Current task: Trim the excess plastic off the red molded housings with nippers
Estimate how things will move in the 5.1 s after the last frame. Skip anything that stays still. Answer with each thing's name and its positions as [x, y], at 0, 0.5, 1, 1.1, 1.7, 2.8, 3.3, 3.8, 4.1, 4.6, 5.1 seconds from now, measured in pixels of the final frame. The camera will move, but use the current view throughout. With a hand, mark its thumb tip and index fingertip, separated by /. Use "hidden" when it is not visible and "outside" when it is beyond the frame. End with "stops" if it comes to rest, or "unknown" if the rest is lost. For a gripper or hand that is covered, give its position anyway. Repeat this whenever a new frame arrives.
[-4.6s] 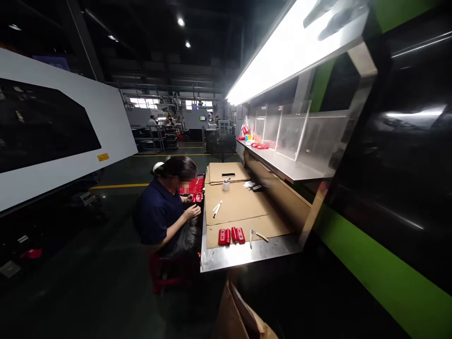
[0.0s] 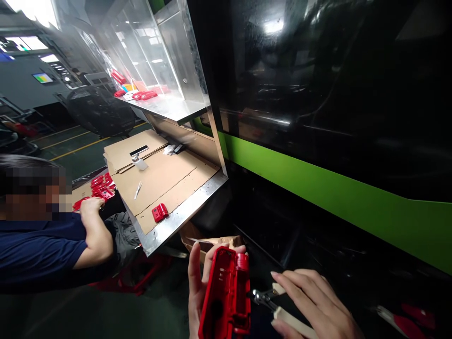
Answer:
red molded plastic housing: hidden hidden hidden [228, 310] [249, 319] [249, 305] [253, 306] [258, 308] [231, 305] [237, 309] [251, 300]
nippers with cream handles: [275, 306] [280, 317] [301, 295] [298, 300] [266, 289] [265, 301] [288, 281] [287, 304] [311, 240] [317, 251] [281, 290]
right hand: [274, 314]/[277, 277] [277, 325]/[280, 296] [304, 306]/[296, 274] [294, 309]/[289, 279] [267, 295]/[264, 272] [267, 306]/[263, 294] [277, 299]/[280, 280] [288, 300]/[287, 309] [315, 248]/[308, 242] [314, 252]/[310, 249] [281, 295]/[275, 263]

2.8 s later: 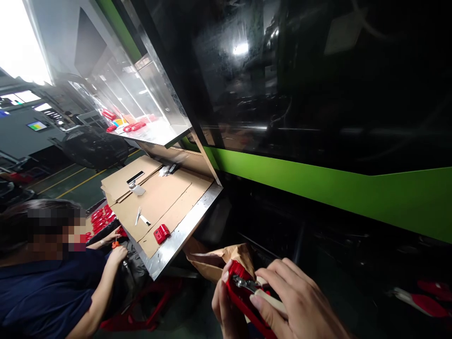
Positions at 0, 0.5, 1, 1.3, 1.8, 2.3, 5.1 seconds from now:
red molded plastic housing: [247, 299] [249, 299] [251, 298] [227, 300] [229, 299] [244, 292] [235, 305]
nippers with cream handles: [257, 290] [274, 268] [272, 287] [295, 229] [303, 238] [265, 275] [301, 252]
right hand: [258, 294]/[256, 285] [265, 284]/[267, 269] [273, 283]/[273, 291] [298, 235]/[293, 232] [299, 239]/[298, 238] [266, 280]/[258, 253] [292, 248]/[292, 247]

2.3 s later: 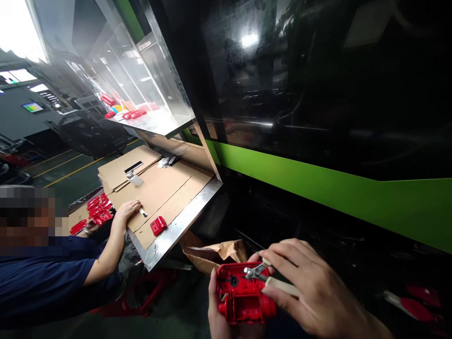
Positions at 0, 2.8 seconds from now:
red molded plastic housing: [244, 293] [234, 307]
nippers with cream handles: [267, 278] [305, 255]
left hand: [221, 265]/[251, 258] [234, 317]/[228, 273]
right hand: [268, 283]/[261, 254] [295, 250]/[296, 250]

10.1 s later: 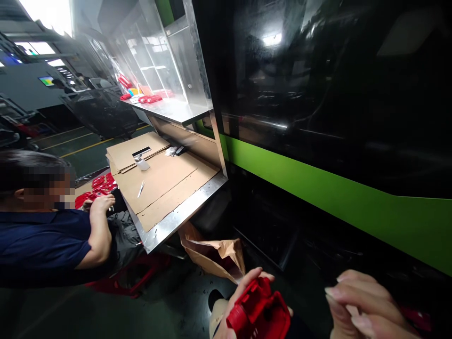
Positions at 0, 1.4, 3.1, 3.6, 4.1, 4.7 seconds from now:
red molded plastic housing: [258, 312] [236, 294] [249, 288] [246, 290] [226, 287] [229, 289]
nippers with cream handles: hidden [247, 307] hidden hidden [298, 255] [303, 263]
left hand: [235, 332]/[255, 271] [215, 268]/[249, 254] [227, 291]/[243, 258] [238, 299]/[244, 262] [191, 279]/[218, 251] [191, 279]/[227, 252]
right hand: [327, 285]/[343, 305] [247, 314]/[244, 284] unknown

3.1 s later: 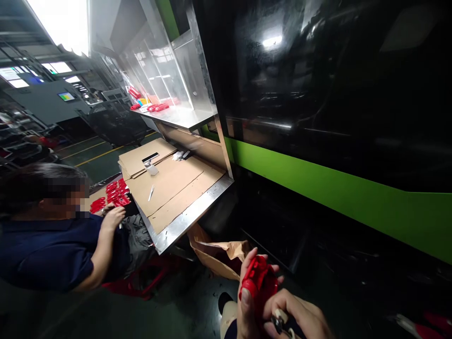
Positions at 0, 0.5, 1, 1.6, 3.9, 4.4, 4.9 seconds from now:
red molded plastic housing: [258, 284] [256, 286] [237, 283] [239, 285] hidden hidden [226, 277]
nippers with cream handles: hidden hidden [306, 253] [313, 261] [262, 283] [278, 268] [334, 288]
left hand: [237, 286]/[252, 256] [248, 294]/[253, 260] [203, 275]/[227, 248] [203, 275]/[236, 250] unknown

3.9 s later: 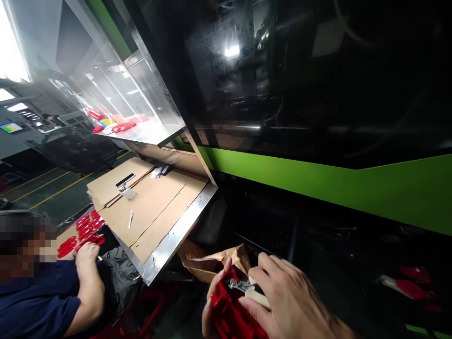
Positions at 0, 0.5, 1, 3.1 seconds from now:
nippers with cream handles: [249, 290] [257, 272] [308, 277] [284, 273]
right hand: [248, 296]/[249, 283] [255, 277]/[254, 275] [283, 260]/[283, 267] [271, 320]/[261, 260]

